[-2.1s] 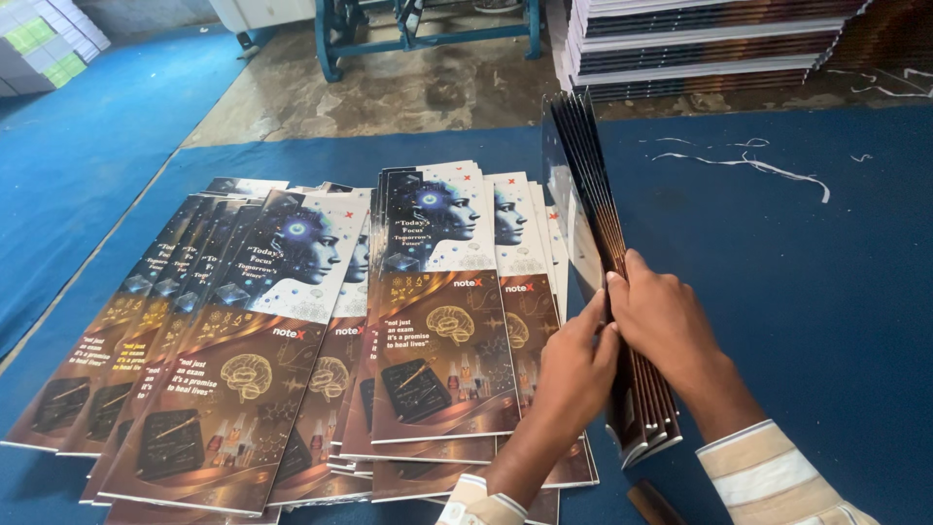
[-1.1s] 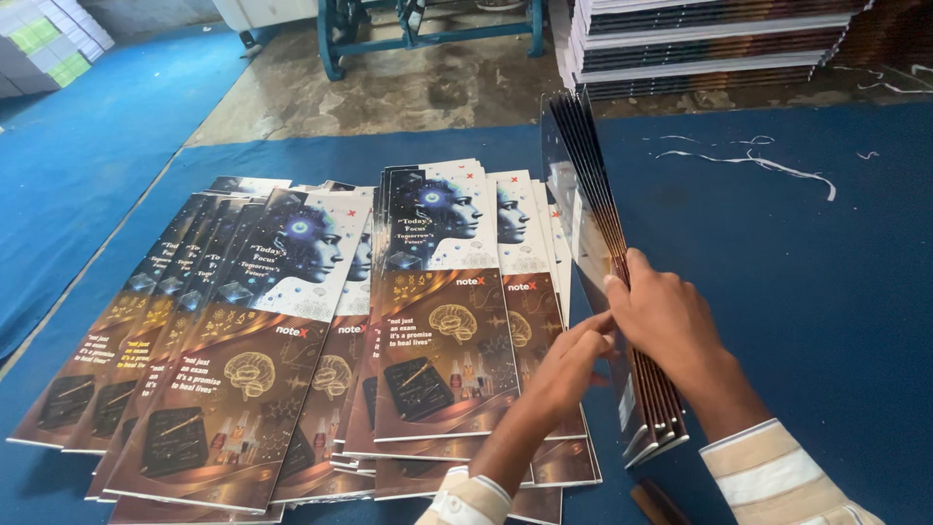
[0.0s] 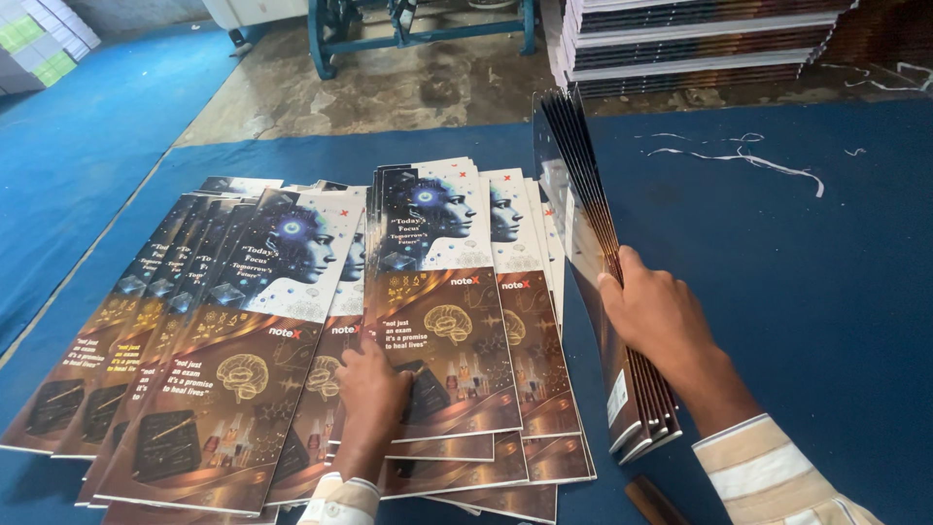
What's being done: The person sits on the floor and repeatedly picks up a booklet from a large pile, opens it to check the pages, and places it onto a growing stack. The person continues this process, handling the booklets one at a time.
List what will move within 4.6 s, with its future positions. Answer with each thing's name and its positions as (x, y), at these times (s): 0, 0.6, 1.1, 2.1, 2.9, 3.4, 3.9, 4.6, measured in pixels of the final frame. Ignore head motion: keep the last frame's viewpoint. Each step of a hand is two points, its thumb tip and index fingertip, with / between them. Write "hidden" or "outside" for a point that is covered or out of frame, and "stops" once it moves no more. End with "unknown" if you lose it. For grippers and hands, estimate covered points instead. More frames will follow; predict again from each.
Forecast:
brown and blue noteX booklet: (437, 287) (438, 288) (439, 288) (500, 298) (528, 298) (546, 288) (569, 278) (587, 285)
left hand: (411, 375)/(368, 345) (406, 373)/(366, 351) (406, 375)/(367, 358) (470, 381)/(441, 347) (509, 386)/(476, 340) (533, 368)/(505, 320) (581, 334)/(554, 290) (607, 330)/(584, 286)

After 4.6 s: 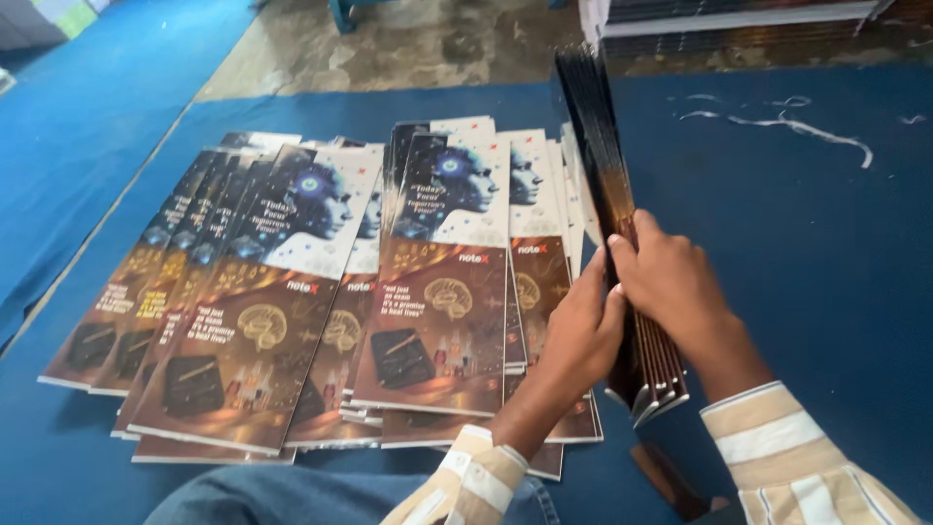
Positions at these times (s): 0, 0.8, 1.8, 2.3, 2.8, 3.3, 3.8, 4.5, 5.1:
brown and blue noteX booklet: (442, 262) (442, 262) (442, 262) (442, 262) (442, 262) (438, 263) (459, 267) (511, 275) (535, 270)
left hand: (619, 289)/(599, 245) (624, 289)/(605, 248) (624, 301)/(628, 263) (500, 316)/(491, 308) (414, 325)/(370, 306) (417, 329)/(377, 313) (429, 332)/(395, 313) (485, 348)/(457, 322) (515, 337)/(493, 300)
right hand: (618, 238)/(639, 221) (623, 236)/(644, 218) (624, 232)/(652, 233) (630, 235)/(655, 242) (631, 232)/(657, 238) (634, 238)/(654, 247) stops

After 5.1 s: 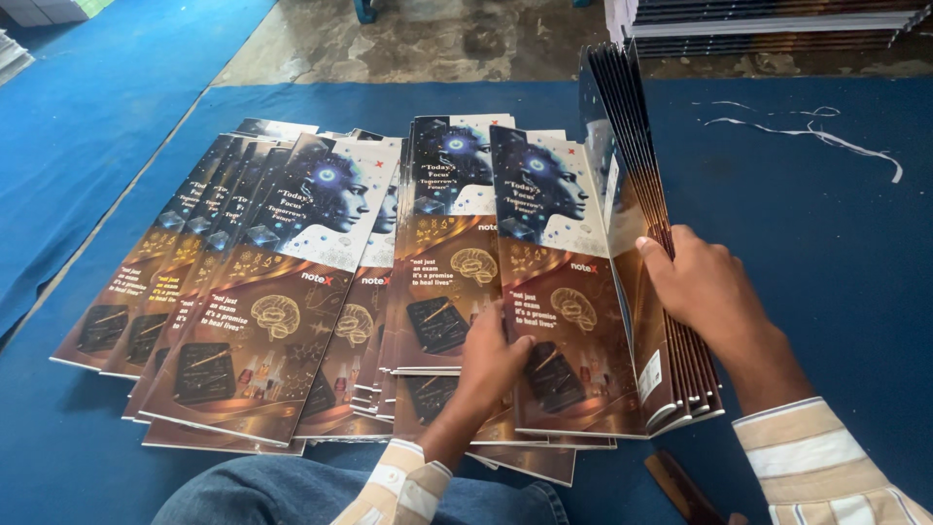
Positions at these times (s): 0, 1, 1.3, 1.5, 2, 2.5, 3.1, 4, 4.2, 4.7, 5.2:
brown and blue noteX booklet: (558, 271) (609, 250) (627, 244) hidden hidden hidden hidden hidden hidden hidden hidden
brown and blue noteX booklet: (458, 235) (458, 235) (458, 235) (458, 235) (458, 235) (458, 235) (458, 235) (466, 238) (467, 240) (505, 255) (552, 273)
left hand: (531, 338)/(509, 300) (630, 308)/(604, 254) (650, 304)/(624, 250) (656, 300)/(630, 255) (644, 299)/(655, 268) (633, 302)/(629, 318) (430, 306)/(412, 302) (434, 332)/(388, 315) (429, 333)/(388, 314) (462, 349)/(439, 317) (499, 366)/(485, 328)
right hand: (647, 239)/(671, 251) (646, 237)/(668, 247) (648, 236)/(670, 250) (650, 234)/(672, 251) (635, 253)/(674, 243) (650, 244)/(683, 233) stops

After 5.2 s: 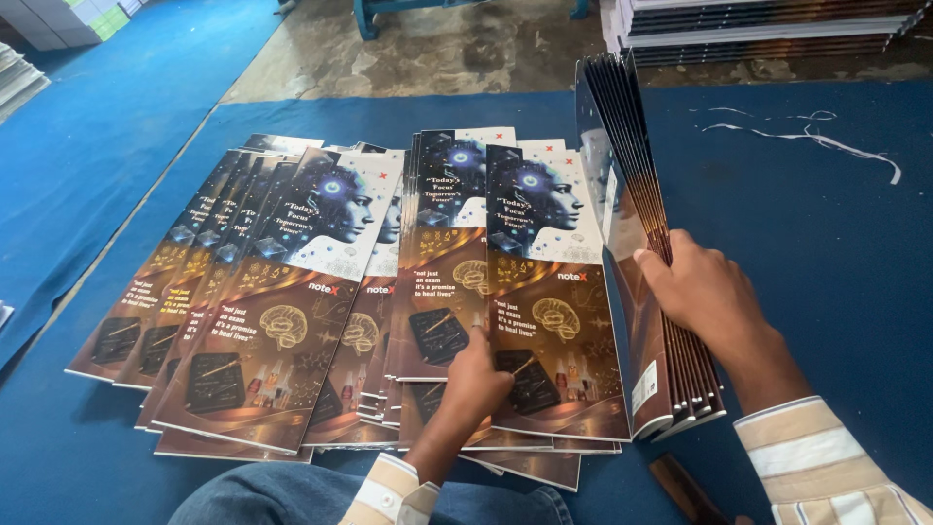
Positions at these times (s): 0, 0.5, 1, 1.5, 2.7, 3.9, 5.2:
brown and blue noteX booklet: (548, 280) (556, 281) (571, 272) (600, 262) hidden hidden hidden
brown and blue noteX booklet: (456, 246) (456, 246) (456, 246) (456, 246) (456, 246) (456, 246) (517, 271)
left hand: (501, 373)/(486, 336) (517, 376)/(499, 332) (549, 366)/(532, 311) (614, 341)/(603, 287) (672, 327)/(646, 287) (436, 323)/(402, 313) (470, 366)/(437, 341)

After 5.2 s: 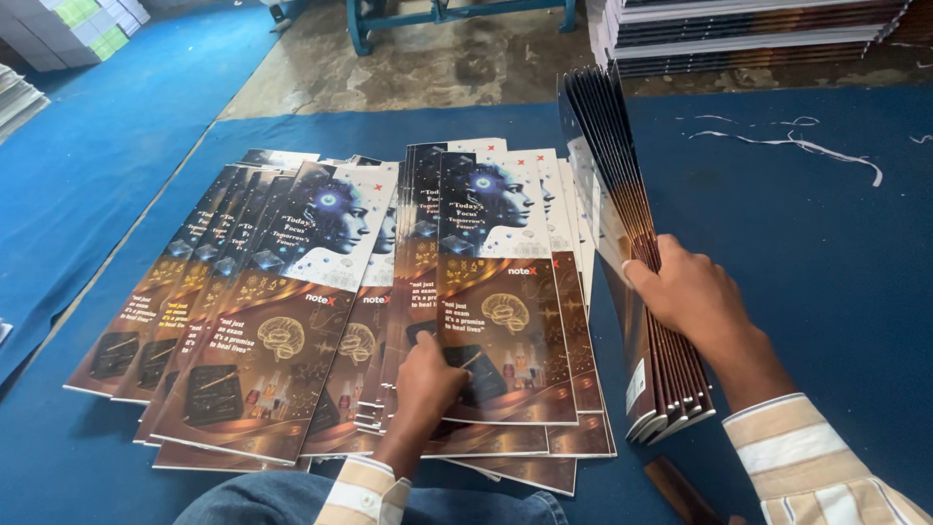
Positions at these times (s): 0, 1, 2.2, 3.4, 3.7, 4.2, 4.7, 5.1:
brown and blue noteX booklet: (499, 277) (546, 284) (584, 268) hidden hidden hidden hidden hidden
left hand: (465, 373)/(432, 349) (526, 382)/(495, 341) (600, 333)/(598, 289) (643, 329)/(630, 296) (656, 331)/(640, 291) (629, 342)/(611, 306) (479, 328)/(469, 314) (436, 330)/(396, 325)
right hand: (632, 265)/(666, 239) (628, 265)/(665, 241) (621, 260)/(656, 254) (613, 278)/(664, 241) (640, 270)/(666, 250) (647, 269)/(671, 248) stops

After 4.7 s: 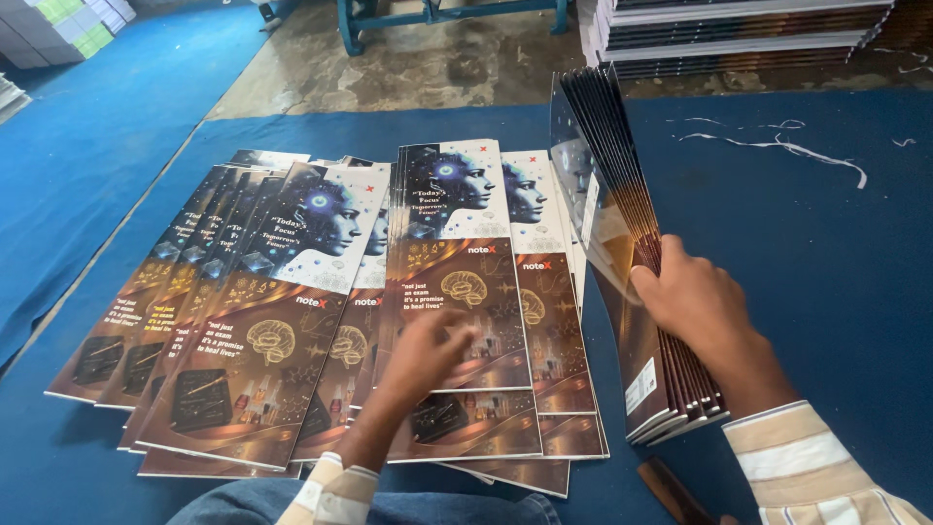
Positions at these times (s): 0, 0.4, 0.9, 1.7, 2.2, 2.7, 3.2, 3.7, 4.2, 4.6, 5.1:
brown and blue noteX booklet: (455, 257) (455, 257) (455, 257) (463, 258) (468, 259) (477, 263) (506, 275) (529, 279) (549, 278) (560, 272) (601, 258)
left hand: (476, 331)/(465, 316) (432, 332)/(391, 328) (431, 350)/(397, 337) (435, 352)/(392, 333) (435, 348)/(412, 336) (448, 357)/(430, 345) (480, 376)/(452, 363) (509, 382)/(484, 357) (532, 377)/(513, 355) (564, 363)/(547, 334) (641, 337)/(602, 303)

